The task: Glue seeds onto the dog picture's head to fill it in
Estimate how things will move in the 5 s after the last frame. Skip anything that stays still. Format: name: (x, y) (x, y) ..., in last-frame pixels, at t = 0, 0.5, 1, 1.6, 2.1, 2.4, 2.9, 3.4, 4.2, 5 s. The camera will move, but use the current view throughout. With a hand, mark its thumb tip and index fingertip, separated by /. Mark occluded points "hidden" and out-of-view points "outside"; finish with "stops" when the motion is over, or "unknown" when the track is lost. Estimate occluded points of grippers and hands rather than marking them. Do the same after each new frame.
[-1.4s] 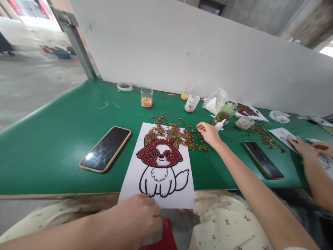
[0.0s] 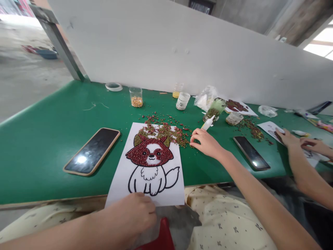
small red bean: hidden hidden (185, 144) (153, 154) (141, 160) (137, 163) (154, 153) (151, 157) (153, 153) (154, 154)
right hand: (191, 143)/(193, 145) (190, 143)/(191, 146) (185, 144)/(187, 148) (154, 154)/(158, 157) (140, 160)/(144, 161) (137, 164)/(141, 165) (156, 152)/(159, 156) stops

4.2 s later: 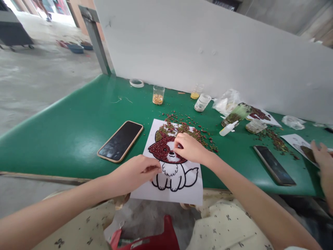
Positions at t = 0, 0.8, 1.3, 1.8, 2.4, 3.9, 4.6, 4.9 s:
left hand: (161, 171)/(158, 179) (162, 172)/(159, 181) (163, 173)/(159, 182) (163, 173)/(160, 182) (163, 173)/(160, 182) (153, 140)/(151, 142) (173, 150)/(174, 150) (174, 149)/(173, 151)
right hand: (175, 149)/(178, 151) (176, 149)/(179, 153) (177, 150)/(180, 155) (176, 151)/(179, 151) (178, 151)/(178, 151) (186, 152)/(188, 150) (185, 143)/(183, 144) (184, 143)/(182, 144)

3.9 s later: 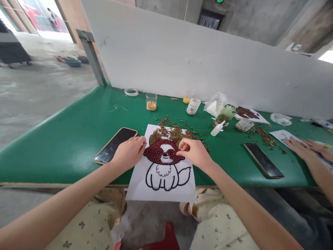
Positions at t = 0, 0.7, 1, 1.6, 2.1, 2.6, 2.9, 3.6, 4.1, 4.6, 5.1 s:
left hand: (147, 144)/(146, 146) (167, 151)/(168, 152) (167, 151)/(167, 153) (166, 148)/(168, 151) (162, 152)/(168, 155) (161, 152)/(168, 154) (162, 151)/(167, 154) (161, 151)/(166, 153) (161, 151)/(166, 154) (161, 151)/(166, 155) (162, 154)/(168, 156)
right hand: (178, 153)/(180, 151) (177, 145)/(176, 146) (176, 144)/(175, 146) (176, 145)/(174, 147) (170, 151)/(168, 154) (171, 150)/(169, 152) (169, 152)/(168, 154) (169, 151)/(169, 153) (171, 150)/(170, 152) stops

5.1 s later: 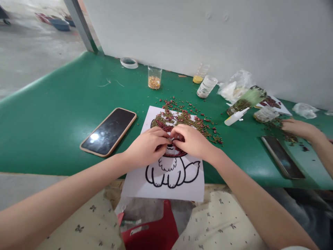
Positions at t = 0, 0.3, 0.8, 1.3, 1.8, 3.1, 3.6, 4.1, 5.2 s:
left hand: (165, 145)/(173, 147) (165, 144)/(174, 146) (165, 143)/(174, 144) (158, 135)/(167, 136) (157, 136)/(166, 140) (160, 146)/(172, 145) (161, 146)/(173, 145) (159, 142)/(170, 145) (159, 142)/(171, 145)
right hand: (177, 141)/(173, 140) (183, 131)/(177, 133) (187, 128)/(183, 128) (176, 141)/(171, 138) (175, 143)/(168, 141) (178, 137)/(173, 136) (179, 139)/(174, 137) (176, 142)/(170, 140) (176, 141)/(169, 138)

